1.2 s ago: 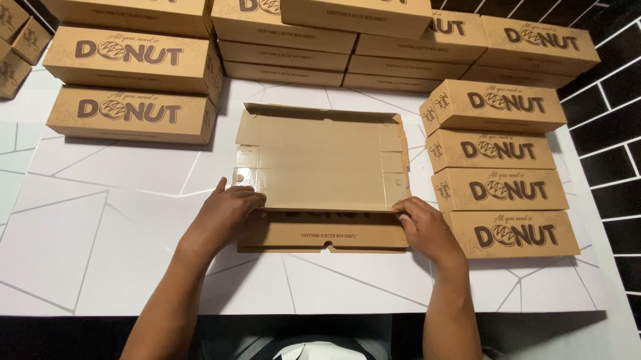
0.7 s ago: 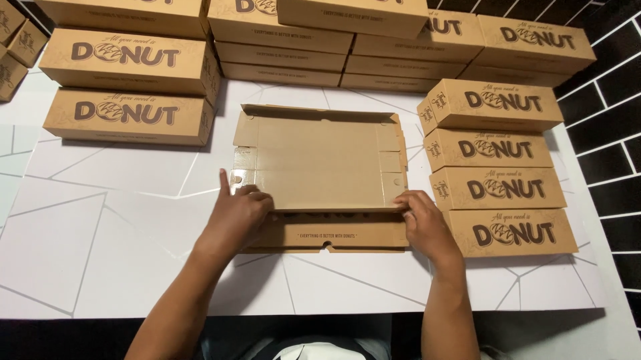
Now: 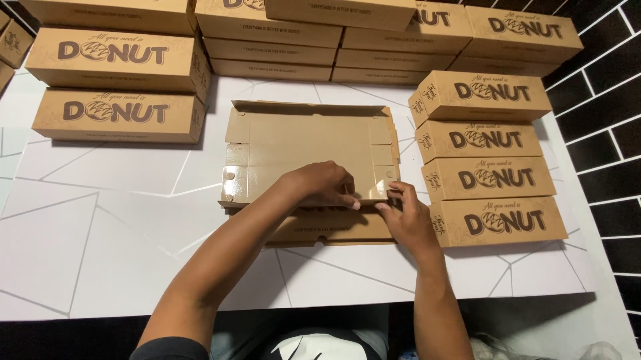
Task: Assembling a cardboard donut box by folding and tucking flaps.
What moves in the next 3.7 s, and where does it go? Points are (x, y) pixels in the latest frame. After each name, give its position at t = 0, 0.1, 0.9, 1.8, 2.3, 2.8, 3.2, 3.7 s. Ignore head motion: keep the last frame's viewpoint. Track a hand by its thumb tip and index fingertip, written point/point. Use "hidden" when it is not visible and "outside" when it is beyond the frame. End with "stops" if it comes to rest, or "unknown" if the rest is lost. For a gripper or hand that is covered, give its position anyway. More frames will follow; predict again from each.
left hand: (358, 209)/(348, 197) (360, 209)/(349, 198) (363, 186)/(371, 184) (373, 189)/(375, 186) (380, 185)/(381, 187) (376, 185)/(379, 185) stops
right hand: (380, 208)/(391, 188) (380, 208)/(385, 193) (389, 209)/(383, 196) (396, 190)/(397, 180) (395, 185)/(401, 176) (393, 184)/(400, 177) (391, 184)/(398, 176) (388, 185)/(390, 187)

